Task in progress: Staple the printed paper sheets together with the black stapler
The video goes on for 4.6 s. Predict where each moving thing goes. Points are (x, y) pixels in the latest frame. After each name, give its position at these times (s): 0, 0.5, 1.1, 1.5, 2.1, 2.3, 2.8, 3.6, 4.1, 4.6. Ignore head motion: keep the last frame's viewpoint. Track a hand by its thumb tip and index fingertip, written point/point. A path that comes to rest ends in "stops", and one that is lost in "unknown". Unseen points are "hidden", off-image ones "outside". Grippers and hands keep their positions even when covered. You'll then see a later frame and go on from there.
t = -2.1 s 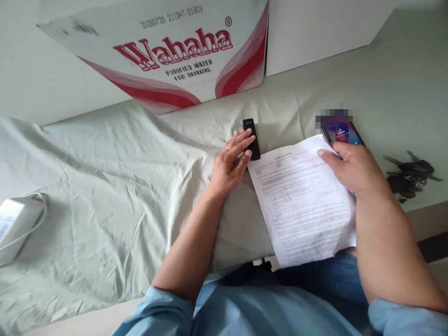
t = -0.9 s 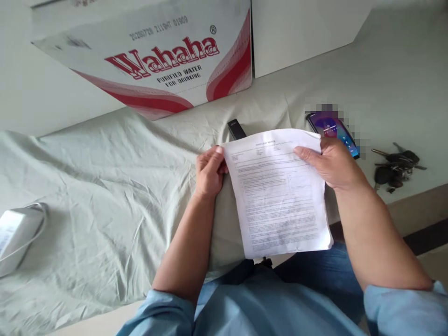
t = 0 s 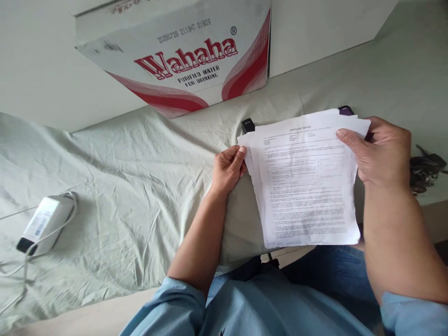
printed paper sheets: (305, 180) (304, 183) (300, 182) (298, 169) (293, 173) (289, 173) (290, 175) (289, 173) (285, 169) (279, 173)
left hand: (248, 145)/(240, 166) (249, 146)/(242, 167) (251, 144)/(244, 163) (225, 138)/(239, 155) (250, 140)/(241, 160) (254, 141)/(241, 159) (255, 142)/(243, 158) (250, 138)/(244, 161) (248, 140)/(241, 159) (247, 143)/(247, 152)
right hand: (335, 133)/(342, 129) (330, 133)/(334, 128) (330, 134)/(338, 127) (347, 124)/(360, 123) (345, 122)/(357, 132) (339, 124)/(351, 132) (340, 123)/(358, 131) (336, 122)/(348, 128) (326, 133)/(333, 121) (310, 141)/(310, 136)

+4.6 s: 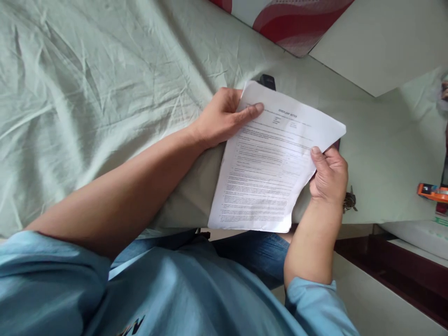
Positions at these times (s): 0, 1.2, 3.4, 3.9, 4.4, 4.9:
printed paper sheets: (270, 159) (272, 167) hidden hidden (293, 192) (296, 174)
black stapler: (267, 82) (267, 82) (266, 106) (268, 107) (269, 108) (278, 94)
left hand: (275, 103)/(253, 115) (275, 108)/(253, 122) (261, 132)/(272, 123) (260, 129)/(273, 123) (261, 124)/(272, 121) (265, 124)/(243, 131)

